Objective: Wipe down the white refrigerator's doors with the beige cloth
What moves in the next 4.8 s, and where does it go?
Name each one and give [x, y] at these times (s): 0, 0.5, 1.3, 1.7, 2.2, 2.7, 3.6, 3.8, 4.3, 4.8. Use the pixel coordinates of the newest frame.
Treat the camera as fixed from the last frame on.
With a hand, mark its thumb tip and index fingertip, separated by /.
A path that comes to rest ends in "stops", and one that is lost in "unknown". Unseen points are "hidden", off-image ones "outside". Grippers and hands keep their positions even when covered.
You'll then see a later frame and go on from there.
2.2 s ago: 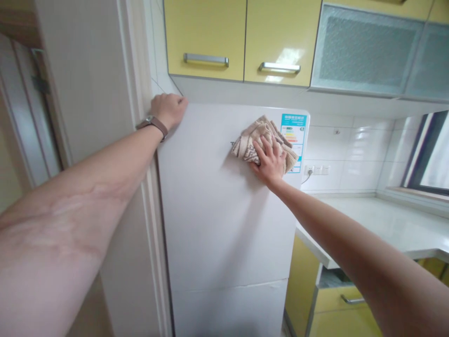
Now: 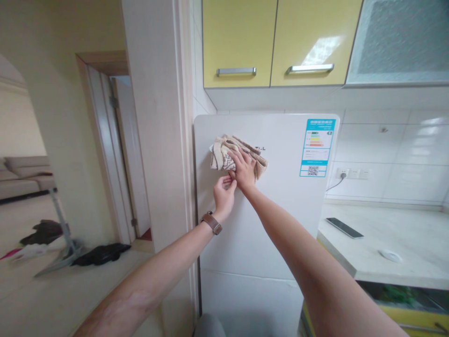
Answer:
beige patterned cloth: [239, 155] [237, 157] [242, 184] [248, 156] [244, 153] [271, 123] [302, 243] [294, 256] [258, 182] [272, 133]
left hand: [235, 180]/[232, 178] [241, 191]/[235, 184] [207, 187]/[205, 177] [246, 164]/[244, 151] [266, 160]/[244, 140] [294, 134]/[277, 106] [313, 255]/[322, 245] [305, 266]/[313, 259] [271, 197]/[272, 173] [294, 155]/[292, 123]
right hand: [232, 169]/[227, 154] [230, 170]/[227, 155] [238, 194]/[226, 193] [246, 168]/[241, 154] [319, 117]/[315, 119] [322, 116]/[315, 118] [319, 117]/[315, 116] [318, 118]/[315, 117] stops

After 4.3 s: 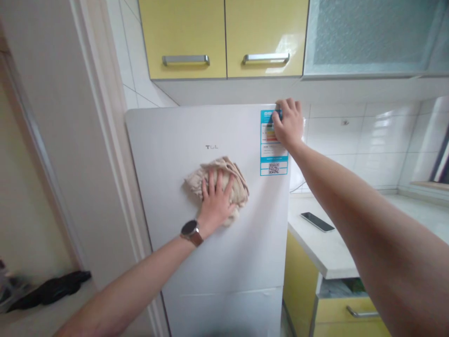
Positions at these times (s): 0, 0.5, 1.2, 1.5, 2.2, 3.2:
beige patterned cloth: [218, 187] [224, 129] [264, 199] [270, 226] [226, 278] [199, 112]
left hand: [235, 204]/[232, 175] [252, 154]/[245, 117] [274, 225]/[281, 197] [279, 247]/[289, 225] [230, 294]/[243, 281] [221, 131]/[215, 96]

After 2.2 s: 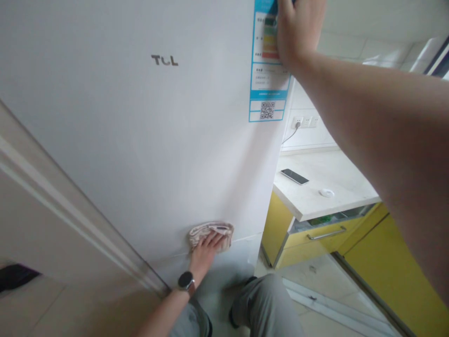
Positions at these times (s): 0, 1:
beige patterned cloth: [211, 236] outside
left hand: [216, 247]/[228, 235] [180, 24]/outside

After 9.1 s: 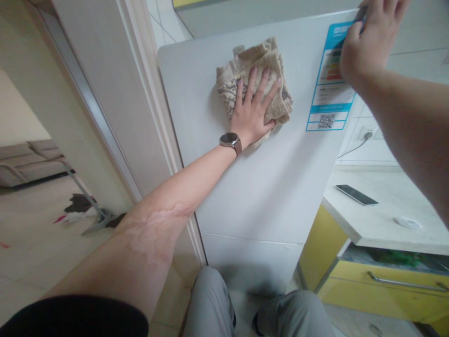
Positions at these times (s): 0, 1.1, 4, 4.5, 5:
beige patterned cloth: [254, 90] [259, 128] [253, 217] [260, 233] [277, 227]
left hand: [275, 120]/[280, 80] [276, 157]/[281, 125] [258, 234]/[268, 221] [267, 249]/[277, 237] [283, 239]/[294, 230]

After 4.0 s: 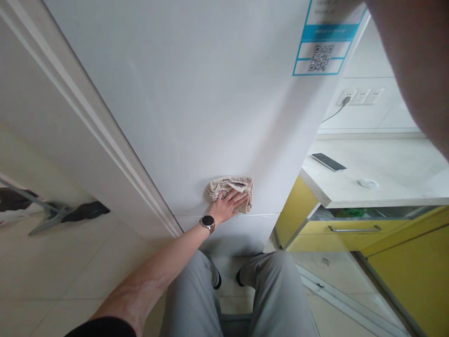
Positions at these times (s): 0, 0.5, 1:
beige patterned cloth: [231, 194] [239, 208] [256, 201]
left hand: [237, 211]/[247, 197] [246, 222]/[256, 211] [261, 212]/[272, 203]

